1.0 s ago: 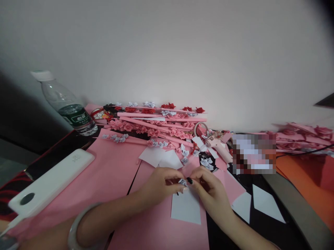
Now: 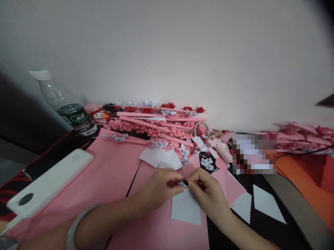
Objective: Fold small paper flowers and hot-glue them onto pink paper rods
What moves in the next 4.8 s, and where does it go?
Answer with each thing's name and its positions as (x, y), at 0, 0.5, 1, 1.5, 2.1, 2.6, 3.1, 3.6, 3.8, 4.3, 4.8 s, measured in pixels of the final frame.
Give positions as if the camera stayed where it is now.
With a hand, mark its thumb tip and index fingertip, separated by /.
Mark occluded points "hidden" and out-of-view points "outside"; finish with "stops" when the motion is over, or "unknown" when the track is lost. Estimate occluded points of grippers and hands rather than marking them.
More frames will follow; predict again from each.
small white paper flower: (183, 183) (183, 183) (183, 183) (181, 179) (183, 184) (184, 183) (183, 184) (180, 170) (178, 167) (178, 164) (179, 162)
left hand: (182, 187)/(184, 188) (183, 188)/(179, 193) (185, 190)/(186, 186) (184, 184)/(185, 183) (183, 191)/(182, 193) (182, 189)/(180, 189) (185, 187)/(186, 188) (181, 166)/(182, 172) (178, 162)/(179, 167) (175, 158)/(178, 162) (174, 158)/(176, 161)
right hand: (188, 179)/(192, 188) (184, 179)/(190, 185) (187, 177)/(191, 187) (194, 169)/(197, 178) (188, 180)/(192, 189) (184, 178)/(192, 184) (189, 173)/(194, 184) (197, 167)/(196, 179) (197, 168)/(198, 179) (190, 173)/(184, 167) (187, 165)/(180, 164)

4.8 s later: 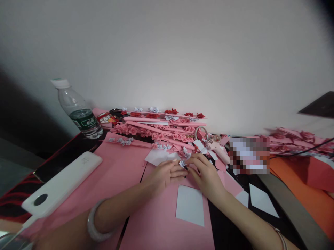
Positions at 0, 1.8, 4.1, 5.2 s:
pink paper rod with white flowers: (143, 144) (156, 130) hidden (178, 169)
pale pink hot glue gun: (218, 151) (218, 151) (235, 155) (211, 169)
left hand: (179, 159)/(181, 163) (145, 136)/(148, 136) unknown
right hand: (191, 166)/(185, 165) (197, 156)/(193, 155) (229, 158)/(233, 169) (206, 175)/(218, 193)

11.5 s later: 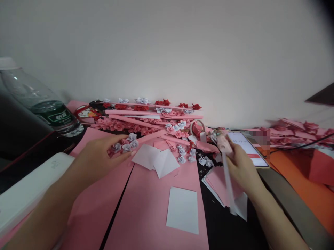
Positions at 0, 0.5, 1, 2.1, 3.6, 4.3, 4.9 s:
pink paper rod with white flowers: (151, 136) (155, 137) (158, 141) (160, 143) (161, 144) (161, 145) (168, 152)
pale pink hot glue gun: (223, 144) (214, 144) (215, 144) (215, 143) (214, 145) stops
left hand: (131, 148)/(127, 136) (132, 151)/(131, 135) (135, 153)/(134, 139) (136, 156)/(136, 141) (136, 157)/(137, 141) (137, 158)/(138, 142) (147, 163)/(148, 147)
right hand: (223, 153)/(225, 143) (218, 154)/(216, 141) (216, 165)/(212, 163) (231, 155)/(229, 148) (216, 165)/(211, 165) (212, 162)/(210, 163) (232, 155)/(227, 153)

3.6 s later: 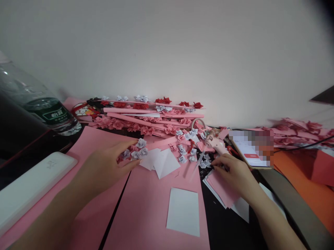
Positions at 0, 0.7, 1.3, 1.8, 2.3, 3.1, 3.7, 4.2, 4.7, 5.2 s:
small white paper flower: hidden hidden hidden (174, 165) (172, 167) (167, 158) (159, 147) (156, 144) (161, 150) (166, 156)
pink paper rod with white flowers: (161, 144) (162, 145) (169, 152) (177, 162) (175, 164) (177, 157) (168, 144) (165, 142) (170, 147) (176, 153)
pale pink hot glue gun: (216, 144) (216, 144) (216, 144) (216, 144) (216, 144) (216, 144) (216, 144) (237, 136) (224, 149) (207, 165)
left hand: (135, 157)/(137, 141) (136, 158)/(137, 142) (146, 164)/(148, 147) (155, 174)/(160, 158) (156, 173)/(160, 159) (152, 167)/(155, 152) (144, 157)/(146, 142) (141, 155)/(142, 141) (146, 161)/(147, 145) (151, 166)/(153, 152)
right hand: (217, 165)/(212, 165) (214, 162)/(211, 164) (235, 156)/(230, 154) (183, 164)/(177, 167) (178, 166)/(172, 167) (204, 158)/(194, 147) (219, 153)/(222, 144) (234, 146)/(236, 142) unknown

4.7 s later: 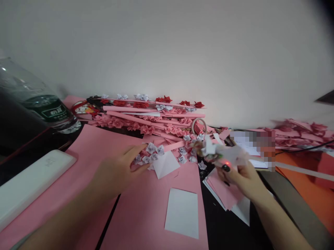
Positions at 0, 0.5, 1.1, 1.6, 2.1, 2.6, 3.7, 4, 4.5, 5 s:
small white paper flower: (160, 149) (166, 156) stops
pink paper rod with white flowers: (170, 147) (176, 153) stops
pale pink hot glue gun: (225, 150) (207, 166) stops
left hand: (145, 160)/(147, 145) (150, 166)/(152, 151) stops

